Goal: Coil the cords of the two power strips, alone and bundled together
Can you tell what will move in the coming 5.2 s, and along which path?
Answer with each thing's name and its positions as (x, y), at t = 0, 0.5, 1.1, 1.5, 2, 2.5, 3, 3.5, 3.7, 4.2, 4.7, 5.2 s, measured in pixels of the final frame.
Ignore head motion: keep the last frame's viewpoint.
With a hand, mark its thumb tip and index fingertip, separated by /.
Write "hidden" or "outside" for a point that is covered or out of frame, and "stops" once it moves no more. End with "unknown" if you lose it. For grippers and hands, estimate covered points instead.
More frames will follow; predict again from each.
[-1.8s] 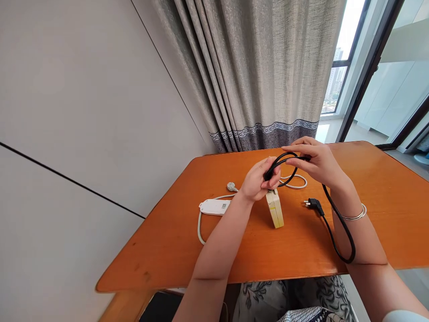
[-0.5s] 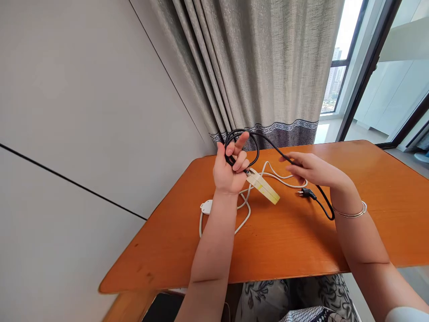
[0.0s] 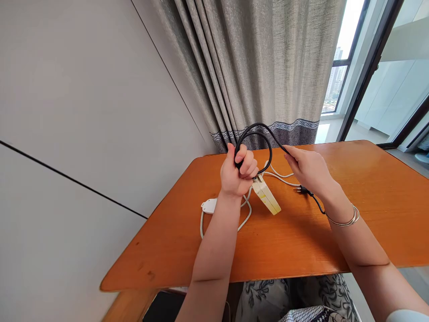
yellowish power strip with black cord: (267, 197) (266, 189) (256, 179) (265, 195) (267, 214) (268, 215) (273, 206) (264, 185) (260, 188) (274, 207) (282, 208) (275, 210)
left hand: (229, 141)/(235, 160) (222, 132)/(236, 158) (212, 135)/(231, 157) (249, 142)/(251, 165) (276, 152)/(270, 180) (280, 156)/(273, 183) (234, 142)/(241, 164) (209, 137)/(232, 159) (214, 141)/(238, 158) (268, 159)/(271, 176) (286, 182)/(278, 178) (258, 141)/(267, 157)
right hand: (286, 156)/(280, 151) (273, 174)/(269, 164) (283, 185)/(272, 182) (275, 173)/(264, 172) (278, 168)/(273, 157) (283, 160)/(286, 174) (277, 167)/(270, 151) (283, 181)/(268, 163) (271, 191)/(258, 176) (264, 191)/(269, 181) (290, 150)/(282, 147) (285, 144)/(279, 158)

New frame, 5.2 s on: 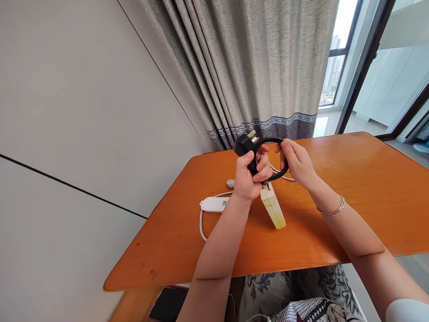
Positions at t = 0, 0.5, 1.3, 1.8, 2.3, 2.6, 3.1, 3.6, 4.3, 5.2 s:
yellowish power strip with black cord: (273, 207) (270, 196) (271, 209) (272, 151) (273, 150) (296, 131) (337, 146) (335, 150) stops
left hand: (253, 137)/(263, 153) (202, 131)/(224, 142) (238, 132)/(247, 145) (261, 146)/(272, 150) (257, 145)/(268, 145) (260, 147)/(264, 146) (261, 149)/(263, 148) (260, 149)/(262, 148) (243, 146)/(242, 145) (252, 166)/(253, 161)
right hand: (280, 139)/(275, 154) (262, 164)/(259, 153) (266, 190)/(257, 186) (269, 158)/(271, 142) (272, 157)/(275, 144) (299, 131)/(305, 129) (335, 146)/(340, 147) (334, 151)/(349, 150) (342, 144)/(349, 138) (259, 190)/(253, 184)

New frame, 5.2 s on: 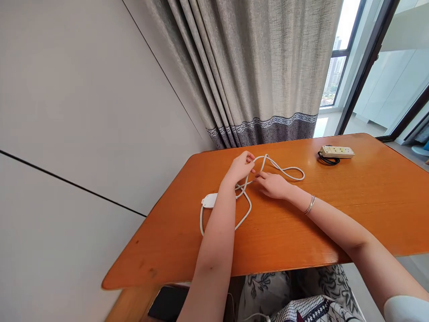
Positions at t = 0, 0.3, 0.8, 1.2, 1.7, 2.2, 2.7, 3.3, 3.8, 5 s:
white power strip with white cord: (210, 200) (238, 195) (260, 196) (264, 188) (249, 169) (222, 169) (229, 175) (246, 194) (252, 201) (248, 171)
left hand: (253, 165)/(254, 160) (262, 160)/(259, 156) (294, 173)/(285, 169) (270, 148)/(265, 161) (196, 137)/(205, 147) (152, 142)/(176, 161) (151, 138)/(176, 168) (227, 133)/(228, 160) (266, 150)/(265, 168) (236, 137)/(247, 135)
right hand: (260, 189)/(254, 183) (262, 172)/(258, 164) (287, 147)/(281, 147) (294, 145)/(292, 143) (284, 156)/(293, 157) (286, 179)/(285, 173) (276, 170)/(273, 170) (276, 152)/(273, 150) (299, 129)/(299, 138) (264, 179)/(266, 181)

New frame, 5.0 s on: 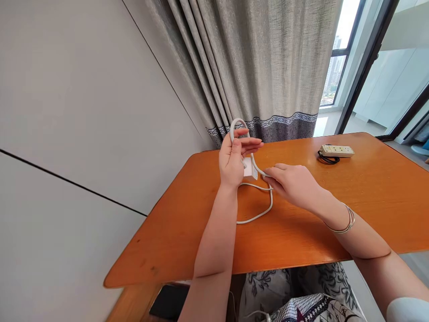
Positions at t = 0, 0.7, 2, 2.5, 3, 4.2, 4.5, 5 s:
white power strip with white cord: (249, 168) (267, 192) (268, 184) (244, 172) (240, 191) (271, 189) (265, 186) (252, 175)
left hand: (237, 135)/(247, 134) (278, 160)/(276, 172) (203, 129)/(216, 154) (122, 145)/(159, 170) (82, 161)/(159, 187) (214, 133)/(232, 159) (203, 134)/(236, 156) (219, 140)/(236, 159)
right hand: (265, 177)/(267, 179) (277, 159)/(275, 153) (281, 145)/(274, 136) (278, 163)/(276, 164) (288, 165)/(282, 160) (267, 156)/(255, 161) (270, 176)/(259, 159) (275, 173)/(263, 165)

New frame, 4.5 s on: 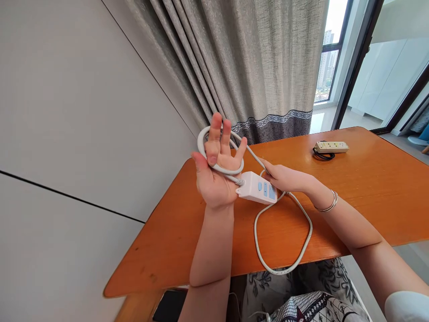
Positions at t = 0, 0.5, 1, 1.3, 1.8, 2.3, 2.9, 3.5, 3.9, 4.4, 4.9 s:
white power strip with white cord: (257, 188) (244, 178) (248, 187) (250, 195) (255, 203) (259, 214) (268, 212) (255, 180) (252, 194) (254, 184) (244, 174)
left hand: (184, 140)/(223, 159) (200, 145)/(224, 163) (239, 148)/(251, 161) (260, 154)/(265, 164) (260, 151)/(260, 171) (260, 150)/(258, 175) (232, 142)/(238, 166) (180, 138)/(204, 158) (185, 134)/(208, 158) (194, 135)/(225, 152) (180, 140)/(214, 160)
right hand: (264, 177)/(252, 159) (268, 174)/(257, 166) (259, 185)/(254, 183) (268, 178)/(265, 168) (272, 158)/(272, 155) (275, 164)/(274, 170) (285, 175)/(277, 169) (266, 161)/(258, 151) (274, 150)/(264, 137) (260, 172)/(253, 155) (253, 196)/(243, 179)

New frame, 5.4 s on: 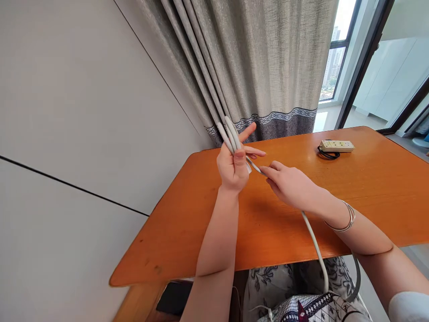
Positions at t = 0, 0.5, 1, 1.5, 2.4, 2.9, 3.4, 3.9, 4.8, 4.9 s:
white power strip with white cord: (247, 167) (232, 148) (257, 200) (262, 196) (253, 188) (252, 174) (257, 180) (261, 203) (269, 202) (270, 199)
left hand: (235, 137)/(243, 148) (251, 145)/(242, 156) (264, 149)/(262, 168) (193, 129)/(213, 150) (166, 128)/(192, 151) (189, 125)/(215, 152) (254, 135)/(248, 148) (285, 162)/(284, 176) (281, 166)/(276, 175) (271, 159)/(266, 168)
right hand: (271, 179)/(261, 175) (285, 205)/(262, 189) (290, 137)/(280, 126) (279, 163)/(275, 164) (274, 160)/(266, 158) (271, 171)/(266, 169) (270, 175)/(267, 178) (277, 170)/(282, 160) (294, 147)/(285, 153) (292, 140)/(281, 147)

